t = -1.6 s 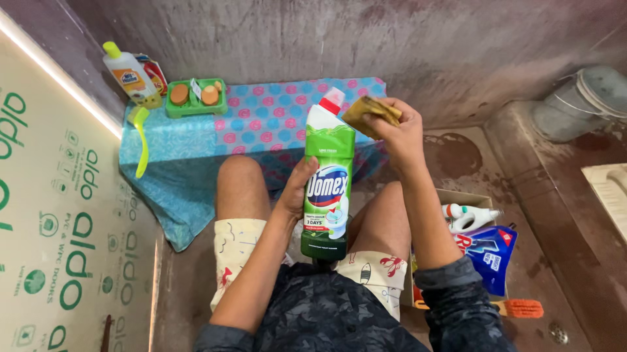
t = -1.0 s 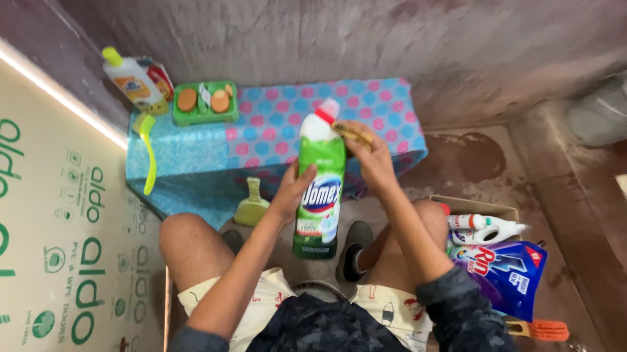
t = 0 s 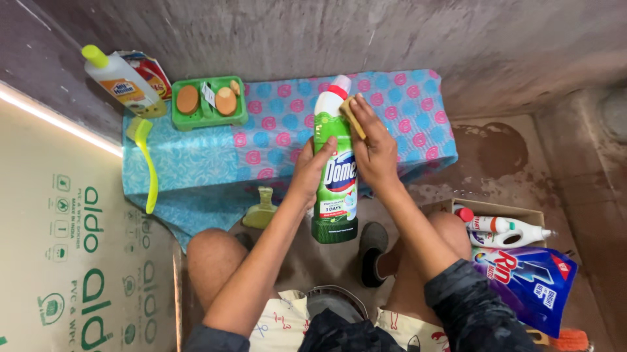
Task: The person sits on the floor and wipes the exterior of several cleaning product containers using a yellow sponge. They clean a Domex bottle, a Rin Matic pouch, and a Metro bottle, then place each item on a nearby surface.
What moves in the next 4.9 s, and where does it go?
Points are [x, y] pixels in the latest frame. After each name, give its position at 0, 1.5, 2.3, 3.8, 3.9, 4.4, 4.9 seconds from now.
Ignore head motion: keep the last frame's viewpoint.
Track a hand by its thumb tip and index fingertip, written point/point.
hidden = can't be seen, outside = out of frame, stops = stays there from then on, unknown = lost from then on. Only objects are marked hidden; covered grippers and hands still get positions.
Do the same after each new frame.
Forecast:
green Domex bottle: [335, 166] [333, 190] [335, 205] [320, 136] [318, 141] [360, 171] [357, 184]
yellow sponge cloth: [353, 116] [373, 117] [377, 123] [353, 183] [356, 202] [396, 158] [388, 243]
left hand: [332, 138]/[337, 136] [330, 173]/[340, 153] [331, 183]/[348, 168] [296, 107]/[322, 107] [290, 113]/[322, 111] [323, 128]/[367, 125] [318, 146]/[368, 143]
right hand: [356, 130]/[356, 105] [372, 126]/[358, 105] [376, 147]/[356, 123] [373, 203]/[351, 177] [378, 219]/[354, 195] [413, 180]/[397, 151] [412, 261]/[388, 243]

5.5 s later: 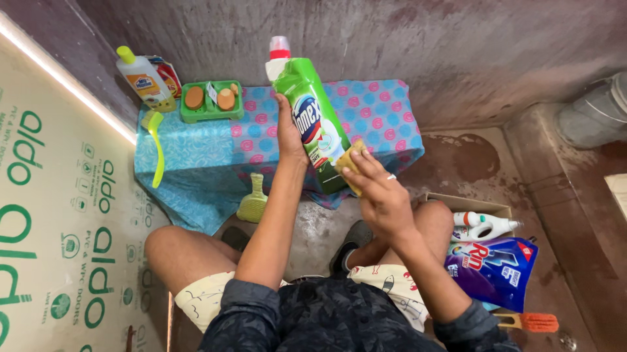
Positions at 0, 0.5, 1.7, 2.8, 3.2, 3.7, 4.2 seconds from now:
green Domex bottle: [311, 119] [315, 116] [343, 136] [356, 168] [351, 156] [366, 155] [371, 138]
yellow sponge cloth: [352, 164] [374, 157] [352, 110] [353, 144] [348, 133] [365, 136] [381, 112]
left hand: [275, 94]/[306, 89] [273, 93]/[295, 85] [324, 123]/[348, 119] [327, 143]/[356, 137] [323, 135]/[349, 127] [332, 129]/[342, 118] [386, 149]/[386, 104]
right hand: [364, 186]/[345, 167] [379, 170]/[372, 148] [353, 141]/[349, 117] [392, 157]/[364, 153] [374, 170]/[357, 163] [363, 171]/[360, 157] [367, 162]/[369, 144]

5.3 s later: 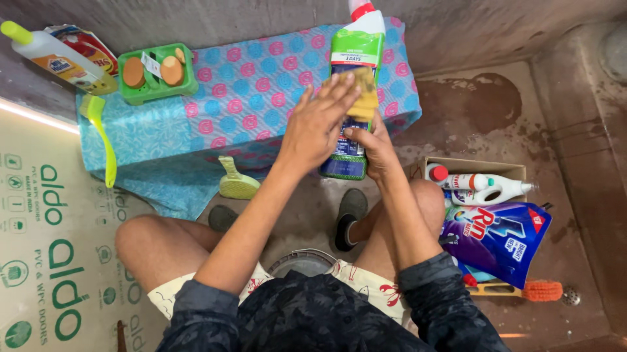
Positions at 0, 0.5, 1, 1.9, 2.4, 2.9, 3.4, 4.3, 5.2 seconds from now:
green Domex bottle: [353, 96] [355, 94] [364, 97] [361, 106] [366, 100] [356, 80] [402, 44] [387, 27] [448, 53]
yellow sponge cloth: [359, 95] [383, 43] [384, 40] [357, 29] [392, 72] [382, 79] [437, 45] outside [430, 79]
left hand: [339, 118]/[359, 86] [370, 76]/[383, 39] [368, 68]/[380, 27] [375, 35]/[358, 21] [368, 101]/[397, 65] [368, 102]/[387, 70] [403, 75]/[446, 42] [375, 59]/outside [370, 97]/[436, 67]
right hand: [349, 132]/[352, 101] [337, 133]/[351, 97] [349, 131]/[360, 100] [351, 139]/[357, 105] [350, 127]/[370, 92] [355, 106]/[377, 81] [384, 73]/[408, 41] [352, 64]/[405, 17] [449, 90]/[425, 65]

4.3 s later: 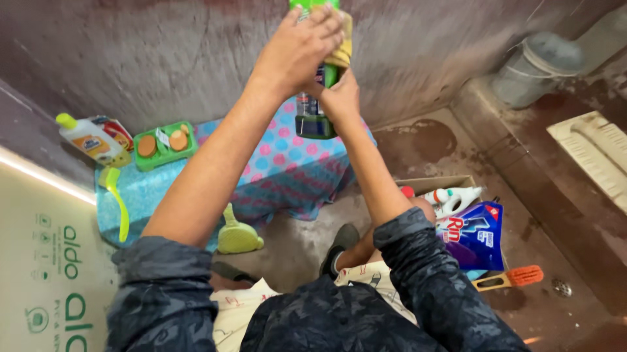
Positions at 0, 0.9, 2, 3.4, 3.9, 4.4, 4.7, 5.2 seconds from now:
green Domex bottle: [317, 63] [354, 69] [393, 68] [360, 93] [353, 96] [340, 107] [335, 129] [332, 146]
yellow sponge cloth: [338, 41] [345, 79] [333, 125] [302, 154] [324, 162] [320, 146] [322, 117] [315, 135]
left hand: [314, 79]/[337, 37] [316, 98]/[345, 71] [322, 145]/[330, 115] [294, 179]/[295, 140] [311, 171]/[323, 139] [307, 166]/[317, 124] [311, 136]/[316, 95] [309, 153]/[312, 117]
right hand: [302, 84]/[327, 58] [362, 87]/[345, 79] [397, 83]/[368, 69] [357, 90]/[359, 88] [344, 97]/[353, 94] [340, 114]/[343, 103] [344, 136]/[335, 118] [354, 138]/[322, 138]

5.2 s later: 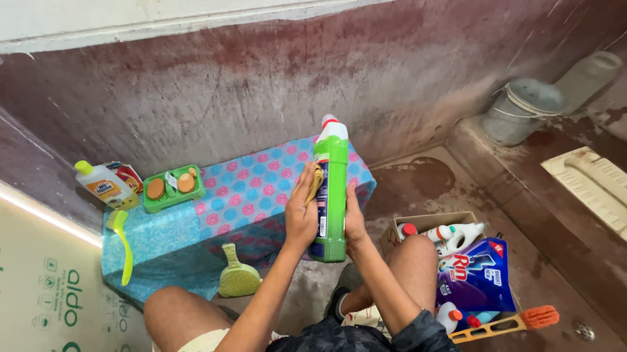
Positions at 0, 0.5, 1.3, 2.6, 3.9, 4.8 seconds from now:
green Domex bottle: [330, 193] [318, 213] [334, 214] [345, 186] [340, 174] [338, 172]
yellow sponge cloth: [315, 183] [322, 145] [326, 163] [325, 183] [308, 191] [316, 207]
left hand: [309, 200]/[311, 167] [311, 156]/[323, 129] [323, 175]/[325, 149] [323, 193]/[328, 168] [304, 203]/[314, 179] [315, 225]/[318, 192]
right hand: [351, 184]/[321, 185] [328, 196]/[313, 199] [350, 190]/[328, 196] [359, 172]/[348, 167] [352, 160]/[343, 160] [340, 169]/[348, 161]

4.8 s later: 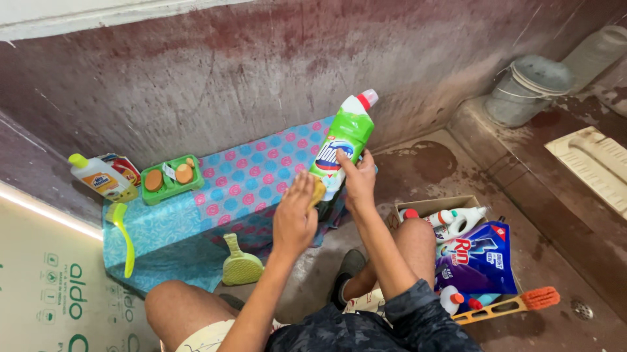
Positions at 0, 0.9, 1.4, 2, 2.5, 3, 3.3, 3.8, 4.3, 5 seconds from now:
green Domex bottle: [338, 154] [332, 163] [327, 174] [318, 180] [310, 178] [317, 175] [315, 178] [312, 182] [309, 190] [305, 187]
yellow sponge cloth: [315, 192] [320, 167] [343, 143] [306, 145] [278, 139] [295, 145] [294, 156] [294, 156] [293, 160] [264, 144]
left hand: [314, 209]/[317, 176] [313, 184]/[315, 151] [333, 160]/[341, 125] [325, 155]/[299, 124] [314, 155]/[300, 136] [301, 158]/[290, 134] [303, 162]/[287, 138] [295, 163]/[291, 140] [288, 161]/[289, 139] [270, 150]/[273, 138]
right hand: [340, 152]/[347, 143] [331, 163]/[338, 146] [327, 179]/[340, 157] [314, 185]/[336, 158] [305, 200]/[310, 165] [302, 199]/[331, 161] [300, 202]/[326, 163] [297, 205]/[324, 167] [296, 215]/[317, 174] [301, 216]/[320, 170]

